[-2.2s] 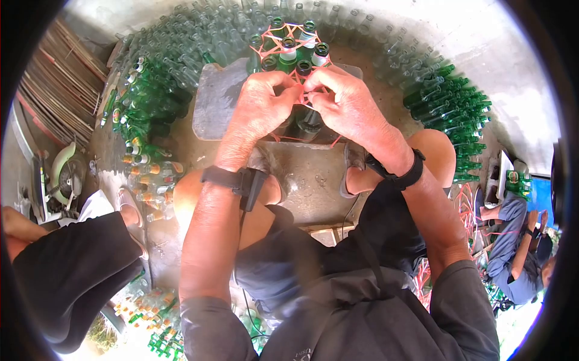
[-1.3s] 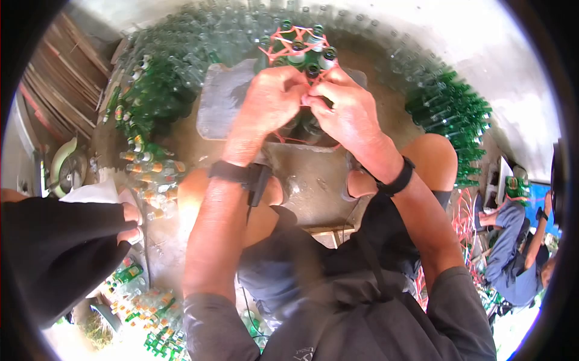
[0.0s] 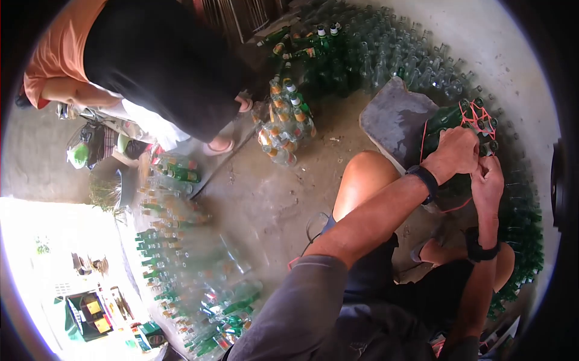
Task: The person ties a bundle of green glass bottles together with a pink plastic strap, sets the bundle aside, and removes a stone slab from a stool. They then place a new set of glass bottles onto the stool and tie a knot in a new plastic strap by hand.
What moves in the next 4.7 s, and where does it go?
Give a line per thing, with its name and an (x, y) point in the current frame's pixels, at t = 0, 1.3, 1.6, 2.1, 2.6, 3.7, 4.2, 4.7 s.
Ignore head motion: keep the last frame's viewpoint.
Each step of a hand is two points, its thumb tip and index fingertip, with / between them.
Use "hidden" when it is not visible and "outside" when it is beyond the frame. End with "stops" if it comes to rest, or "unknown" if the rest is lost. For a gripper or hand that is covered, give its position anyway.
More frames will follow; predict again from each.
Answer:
bundle of green bottles tied with pink strap: (460, 140) (471, 151) (474, 153) (474, 157) (477, 155) (476, 158) stops
left hand: (468, 157)/(470, 155) (470, 159)/(470, 155) (469, 167)/(470, 162) (466, 159)/(467, 158) (469, 160)/(472, 159) (473, 163)/(473, 158) (477, 156)/(494, 143) (466, 162)/(488, 153)
right hand: (476, 162)/(479, 166) (471, 173)/(476, 175) (462, 193)/(466, 190) (451, 200)/(457, 198) (452, 200)/(457, 200) (458, 214)/(463, 215) unknown

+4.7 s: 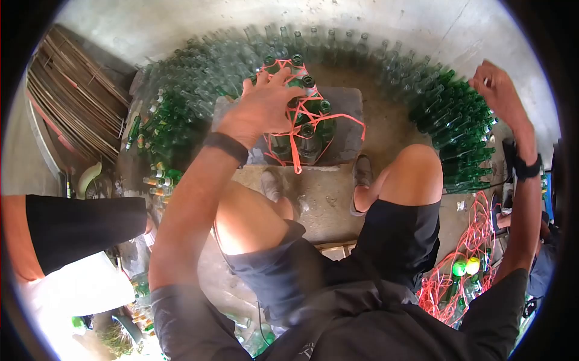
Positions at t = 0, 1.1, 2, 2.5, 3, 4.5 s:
bundle of green bottles tied with pink strap: (299, 110) (300, 111) (258, 139) (222, 200) (201, 258) (201, 307)
left hand: (286, 126)/(305, 94) (278, 107)/(284, 98) (236, 133)/(227, 114) (196, 196)/(190, 183) (182, 263)/(169, 255) (191, 309)/(193, 320)
right hand: (474, 80)/(486, 85) (419, 164)/(426, 164) (392, 162)/(403, 160) (395, 161)/(404, 161) (390, 162)/(395, 161) (391, 159)/(393, 154)

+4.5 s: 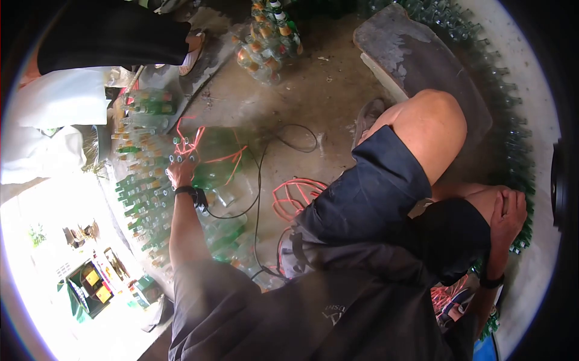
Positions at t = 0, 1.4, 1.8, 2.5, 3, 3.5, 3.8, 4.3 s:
bundle of green bottles tied with pink strap: (206, 158) (202, 149) (203, 149) (189, 142) stops
left hand: (193, 154)/(185, 166) (192, 147)/(186, 162) (194, 143)/(179, 146) (326, 109)/(325, 86) (312, 136)/(310, 128) (330, 60)/(321, 56) (350, 44)/(335, 34) (363, 37)/(349, 25)
right hand: (502, 193)/(506, 192) (501, 199)/(505, 195) (501, 200)/(506, 196) (502, 211)/(512, 206) (518, 224)/(524, 219) (492, 185)/(488, 184) (476, 157)/(470, 162) (472, 139)/(465, 141)

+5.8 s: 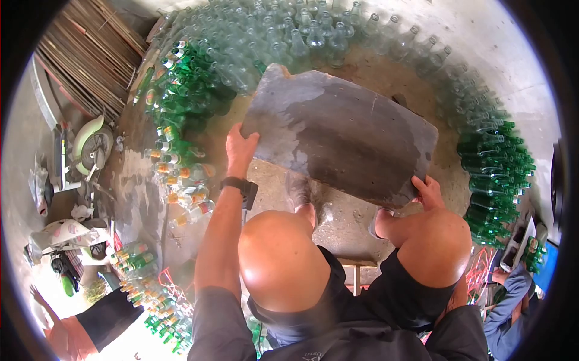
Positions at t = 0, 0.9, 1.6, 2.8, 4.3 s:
gray stone slab: (339, 135) (342, 138) (342, 144) (325, 131) (304, 141)
left hand: (257, 133)/(240, 123) (258, 131)/(242, 121) (255, 157)/(241, 146) (251, 182)/(239, 177) (445, 111)/(442, 109)
right hand: (415, 176)/(412, 178) (397, 207)/(418, 180) (419, 174)/(417, 173) (405, 123)/(409, 121) (402, 79)/(408, 77)

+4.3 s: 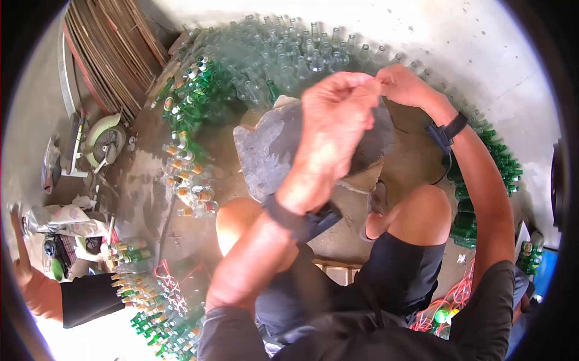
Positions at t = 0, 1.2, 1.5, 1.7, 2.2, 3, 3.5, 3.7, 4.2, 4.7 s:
green glass bottle: (274, 93) (268, 95) (265, 84) (259, 76) (280, 105) (285, 109) (290, 110) stops
left hand: (375, 84)/(377, 85) (320, 107)/(323, 116) (340, 114)/(342, 120) (347, 114)/(349, 119) (358, 117)/(361, 121) (352, 114)/(355, 117) (341, 107)/(342, 111) (322, 97)/(327, 101) (214, 85)/(211, 97) (157, 188)/(160, 187)
right hand: (375, 90)/(381, 89) (264, 81)/(265, 75) (260, 67)/(261, 59) (254, 57)/(259, 49) (271, 82)/(276, 74) (279, 93)/(288, 82) (284, 94)/(291, 81) (286, 96)/(294, 81) (290, 103)/(288, 77) (322, 104)/(320, 78)

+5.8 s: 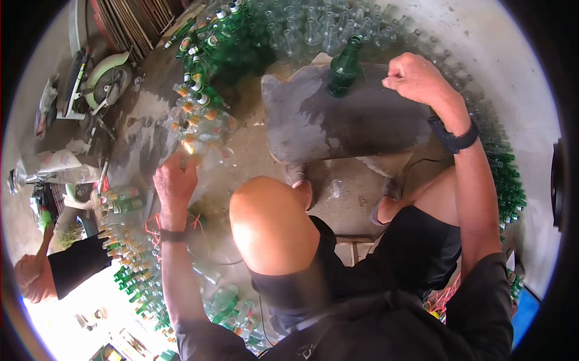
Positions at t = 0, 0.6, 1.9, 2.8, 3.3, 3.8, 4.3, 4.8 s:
green glass bottle: (344, 69) (345, 70) (365, 70) stops
clear glass bottle with orange label: (192, 147) (287, 83) (337, 81) (338, 80) (339, 77) (337, 69) stops
left hand: (191, 158)/(185, 156) (279, 59)/(263, 53) (343, 48)/(330, 44) (351, 52)/(334, 41) (352, 57)/(334, 41) outside outside outside
right hand: (389, 80)/(399, 79) (345, 58)/(359, 50) (369, 56)/(382, 55) (370, 57)/(382, 53) (375, 70)/(377, 58) (392, 59)/(389, 51) (354, 39)/(349, 29) (333, 36)/(329, 25)

